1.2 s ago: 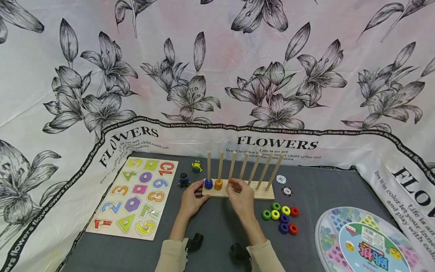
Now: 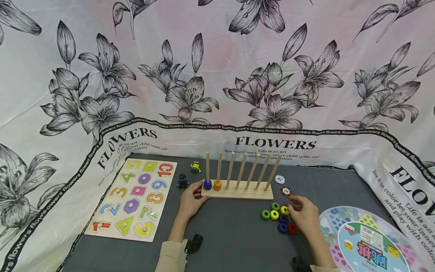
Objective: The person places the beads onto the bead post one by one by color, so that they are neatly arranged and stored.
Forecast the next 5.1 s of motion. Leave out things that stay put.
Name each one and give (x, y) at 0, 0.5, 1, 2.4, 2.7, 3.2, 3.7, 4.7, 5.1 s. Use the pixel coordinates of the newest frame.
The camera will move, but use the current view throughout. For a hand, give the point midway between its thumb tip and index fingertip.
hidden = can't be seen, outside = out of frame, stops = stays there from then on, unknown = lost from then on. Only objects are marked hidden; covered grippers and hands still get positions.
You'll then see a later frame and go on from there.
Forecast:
red wooden bead: (294, 211) (294, 211) (294, 206) (242, 159) (237, 153) (235, 151) (231, 156) (228, 183) (227, 187)
right hand: (291, 200) (293, 210) (295, 204) (245, 159) (241, 152) (238, 151) (235, 155) (232, 185) (237, 189)

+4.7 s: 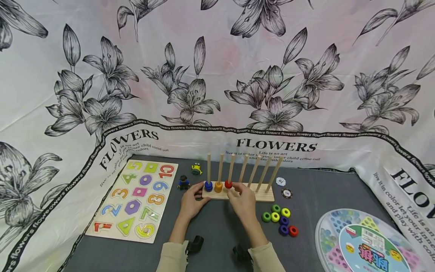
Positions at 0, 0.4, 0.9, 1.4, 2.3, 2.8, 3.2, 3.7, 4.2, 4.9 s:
red wooden bead: (293, 230) (293, 230) (293, 230) (293, 230) (292, 231) (290, 215) (270, 193) (243, 166) (236, 155) (233, 158)
right hand: (232, 187) (238, 191) (265, 201) (293, 215) (293, 230) (291, 212) (271, 191) (245, 166) (239, 153) (235, 157)

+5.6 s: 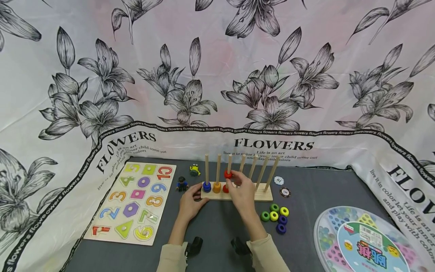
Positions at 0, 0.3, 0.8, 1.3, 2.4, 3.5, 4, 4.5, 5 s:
red wooden bead: (228, 175) (227, 183) stops
right hand: (231, 175) (230, 183) (231, 188) (235, 190) (270, 192) (288, 206) (287, 208) (287, 207) (287, 202)

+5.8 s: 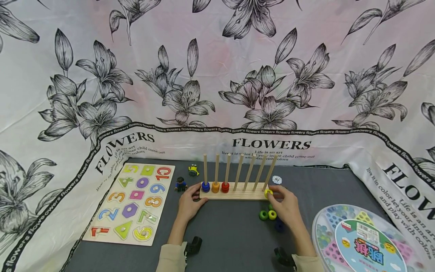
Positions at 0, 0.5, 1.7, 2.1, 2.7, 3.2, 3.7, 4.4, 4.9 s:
yellow wooden bead: (268, 192) (257, 182) (233, 157) (232, 153) (228, 156) (228, 160) (231, 152) (242, 152) (242, 154)
right hand: (271, 189) (259, 179) (236, 156) (235, 151) (231, 155) (231, 159) (234, 151) (245, 151) (246, 153)

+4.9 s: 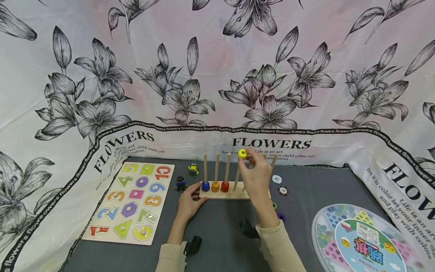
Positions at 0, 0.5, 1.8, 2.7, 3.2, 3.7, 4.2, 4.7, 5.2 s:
yellow wooden bead: (242, 154) (239, 168) (234, 189) stops
yellow wooden bead: (272, 215) (272, 215) (272, 215) (272, 215) (272, 213) (270, 198) (258, 177) (249, 158) (245, 152)
right hand: (246, 153) (242, 167) (251, 188) (274, 211) (274, 212) (272, 196) (260, 177) (253, 157) (249, 151)

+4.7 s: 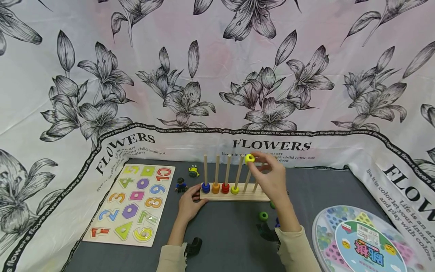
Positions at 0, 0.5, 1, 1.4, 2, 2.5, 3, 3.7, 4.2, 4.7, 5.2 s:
yellow wooden bead: (249, 159) (245, 153) (244, 153) (241, 158) (238, 174) (236, 185) stops
green wooden bead: (273, 205) (273, 205) (273, 205) (273, 205) (273, 205) (273, 205) (274, 204) (275, 203) (275, 200) (277, 182) (262, 158)
right hand: (253, 158) (249, 152) (247, 152) (244, 156) (243, 175) (241, 185) (261, 189) (279, 199) (277, 199) (278, 181) (266, 159)

